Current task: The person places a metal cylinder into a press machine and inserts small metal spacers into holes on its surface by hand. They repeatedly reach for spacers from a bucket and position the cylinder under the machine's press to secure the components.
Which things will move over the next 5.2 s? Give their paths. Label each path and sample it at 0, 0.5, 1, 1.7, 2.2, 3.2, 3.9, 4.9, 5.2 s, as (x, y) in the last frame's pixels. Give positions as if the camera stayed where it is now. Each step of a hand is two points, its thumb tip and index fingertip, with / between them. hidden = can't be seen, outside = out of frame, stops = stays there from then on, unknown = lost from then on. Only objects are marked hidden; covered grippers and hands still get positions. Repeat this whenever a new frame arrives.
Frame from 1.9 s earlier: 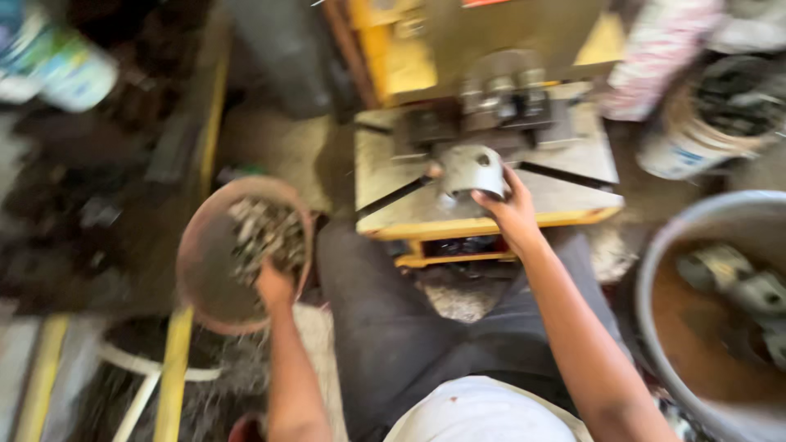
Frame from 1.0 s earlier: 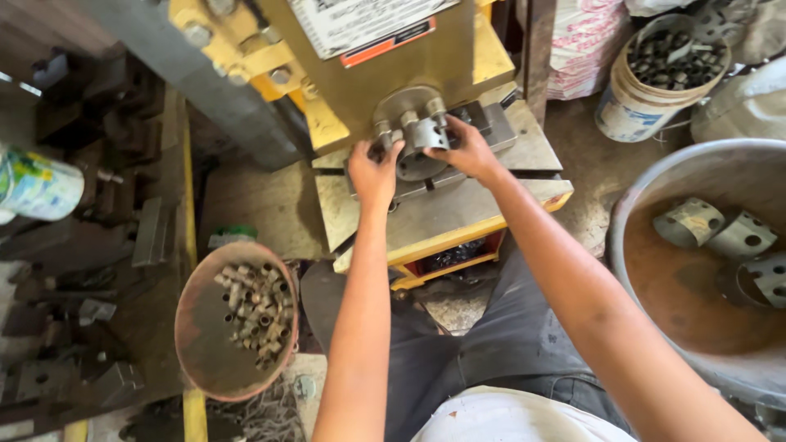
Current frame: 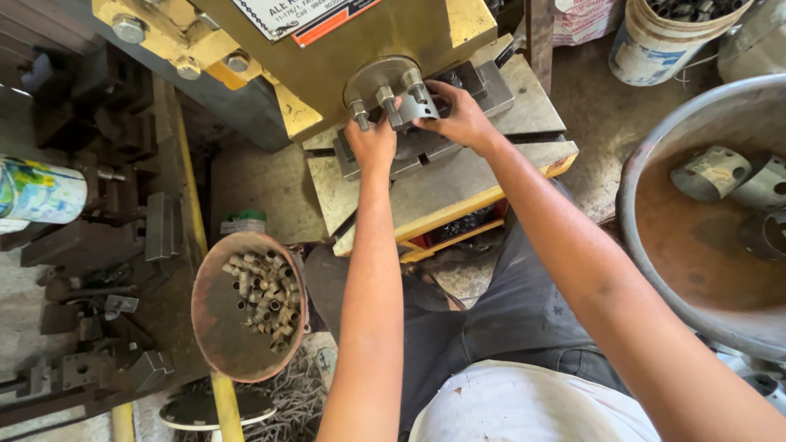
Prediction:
perforated metal cylinder: (413, 120) (412, 121) (408, 120) (410, 119) (413, 119) (410, 180) (399, 209) (412, 120) (416, 116)
left hand: (397, 99)/(380, 99) (394, 103)/(376, 98) (391, 104)/(372, 103) (398, 141)/(350, 114) (396, 139)/(360, 118) (400, 226)/(345, 186) (307, 291)/(288, 291) (388, 119)/(379, 113) (386, 109)/(374, 115)
right hand: (417, 125)/(424, 83) (418, 125)/(423, 80) (408, 128)/(422, 80) (410, 125)/(425, 75) (413, 121)/(427, 80) (425, 217)/(426, 158) (412, 230)/(422, 186) (420, 131)/(427, 84) (422, 130)/(429, 84)

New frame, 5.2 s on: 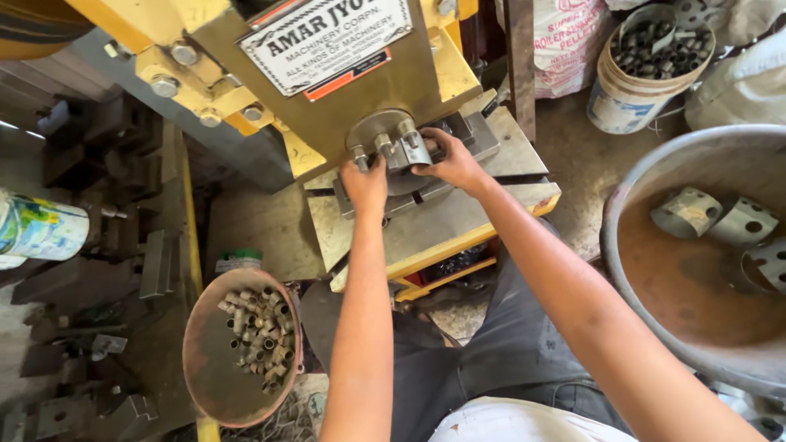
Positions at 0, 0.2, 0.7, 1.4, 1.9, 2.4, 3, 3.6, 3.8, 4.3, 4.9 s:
perforated metal cylinder: (409, 161) (409, 165) (407, 167) (408, 168) (405, 166) (406, 166) (405, 165) (408, 164) (413, 180) (581, 263) outside
left hand: (382, 154)/(370, 159) (385, 156)/(377, 152) (392, 153)/(381, 152) (386, 156)/(372, 149) (383, 158)/(374, 152) (387, 186)/(359, 158) (386, 184)/(358, 159) (388, 184)/(358, 161) (408, 218)/(364, 186) (508, 295)/(477, 229) (494, 294)/(496, 263)
right hand: (415, 173)/(421, 133) (416, 176)/(420, 135) (412, 176)/(418, 138) (417, 171)/(421, 135) (406, 173)/(419, 135) (406, 172)/(419, 134) (405, 171)/(417, 136) (408, 170)/(417, 134) (427, 193)/(426, 146) (583, 296)/(616, 245) outside

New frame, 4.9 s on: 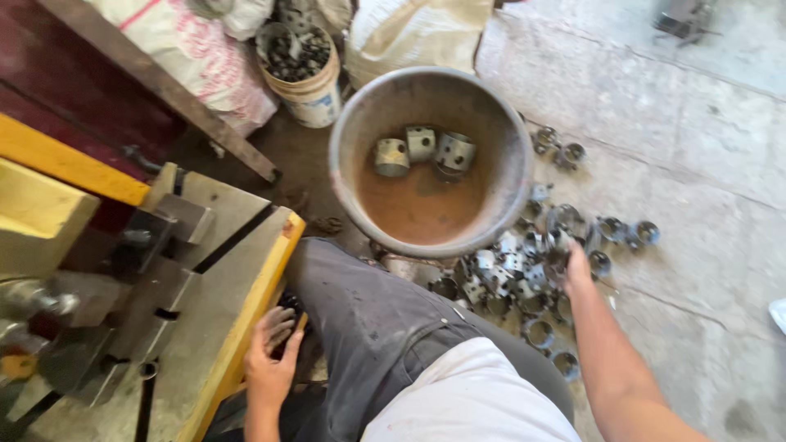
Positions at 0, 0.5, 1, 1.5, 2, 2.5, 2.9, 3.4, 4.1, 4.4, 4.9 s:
perforated metal cylinder: (454, 153) (454, 153) (454, 153) (437, 190) (434, 190) (233, 405) (204, 435) (269, 311) (120, 315) (115, 304) (99, 304)
left hand: (300, 333)/(280, 309) (291, 339)/(276, 321) (325, 406)/(310, 378) (294, 386)/(270, 372) (289, 383)/(269, 372) outside/(215, 393) outside/(201, 421) outside outside outside outside
right hand: (571, 231)/(553, 236) (610, 241)/(607, 249) (432, 180)/(454, 146) (427, 190)/(434, 174) (420, 180)/(430, 161) (259, 371)/(225, 366) (256, 425)/(182, 385) (300, 305)/(280, 277) (144, 291)/(120, 260) (149, 277)/(122, 254) (154, 269)/(117, 246)

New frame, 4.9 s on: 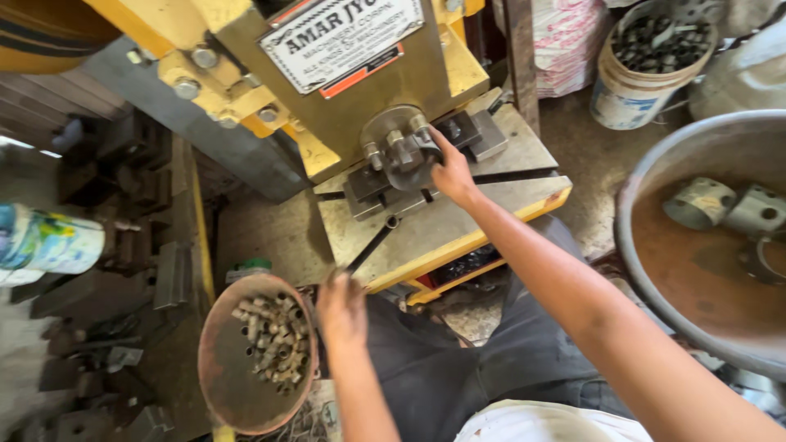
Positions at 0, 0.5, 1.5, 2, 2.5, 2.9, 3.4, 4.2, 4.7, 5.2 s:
perforated metal cylinder: (410, 160) (414, 164) (394, 175) (394, 175) (394, 175) (394, 175) (394, 175) (424, 166) stops
small metal spacer: (340, 277) (391, 230) (369, 264) hidden hidden hidden hidden hidden hidden hidden
left hand: (343, 279)/(336, 266) (395, 238)/(386, 220) (361, 278)/(367, 254) (290, 376)/(284, 373) (264, 375)/(227, 380) (277, 360)/(259, 345) (321, 297)/(306, 287) (403, 153)/(389, 156) (396, 156)/(384, 166) (398, 155)/(388, 157)
right hand: (437, 160)/(431, 127) (441, 165)/(433, 130) (441, 190)/(455, 154) (444, 248)/(438, 228) (427, 256)/(419, 247) (442, 259)/(437, 246) (431, 219)/(443, 182) (439, 168)/(438, 128) (428, 170)/(433, 129) (426, 164)/(430, 129)

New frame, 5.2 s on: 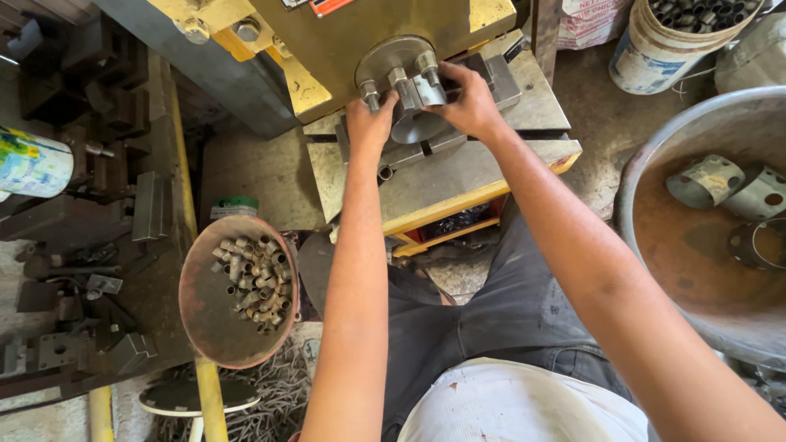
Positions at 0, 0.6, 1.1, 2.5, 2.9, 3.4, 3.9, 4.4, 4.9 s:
perforated metal cylinder: (419, 107) (418, 105) (419, 105) (428, 169) (393, 223) (409, 175) (400, 117) (419, 108) (426, 108)
small metal spacer: hidden hidden hidden (384, 171) (371, 214) hidden hidden hidden hidden
small metal spacer: hidden hidden hidden hidden hidden hidden (332, 189) (377, 107) hidden
left hand: (395, 92)/(385, 94) (400, 97)/(388, 96) (405, 123)/(360, 97) (405, 199)/(371, 164) (275, 294)/(247, 292) (276, 319)/(258, 327) (340, 180)/(340, 170) (398, 98)/(386, 102) (407, 98)/(392, 96)
right hand: (424, 106)/(433, 66) (423, 106)/(431, 67) (423, 106)/(431, 67) (439, 189)/(446, 147) (418, 232)/(421, 191) (434, 197)/(442, 142) (418, 121)/(429, 82) (423, 119)/(439, 75) (424, 122)/(436, 79)

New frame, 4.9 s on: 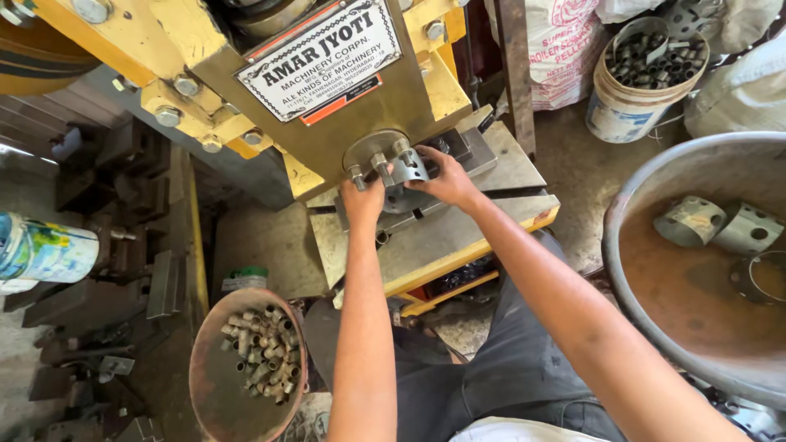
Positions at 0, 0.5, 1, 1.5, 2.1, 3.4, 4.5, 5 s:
perforated metal cylinder: (407, 177) (403, 178) (406, 174) (400, 177) (401, 177) (435, 251) (407, 202) (408, 199)
small metal spacer: hidden hidden hidden hidden hidden hidden (284, 377) (359, 240)
left hand: (390, 167)/(376, 166) (386, 168)/(375, 162) (391, 164)/(377, 159) (365, 200)/(351, 172) (368, 206)/(350, 173) (369, 281)/(348, 267) (286, 376)/(277, 371) (367, 245)/(357, 227)
right hand: (408, 186)/(414, 147) (403, 186)/(416, 146) (405, 183)/(418, 141) (403, 182)/(416, 141) (404, 182)/(418, 141) (442, 266)/(453, 227) (418, 204)/(417, 176) (418, 203)/(421, 173)

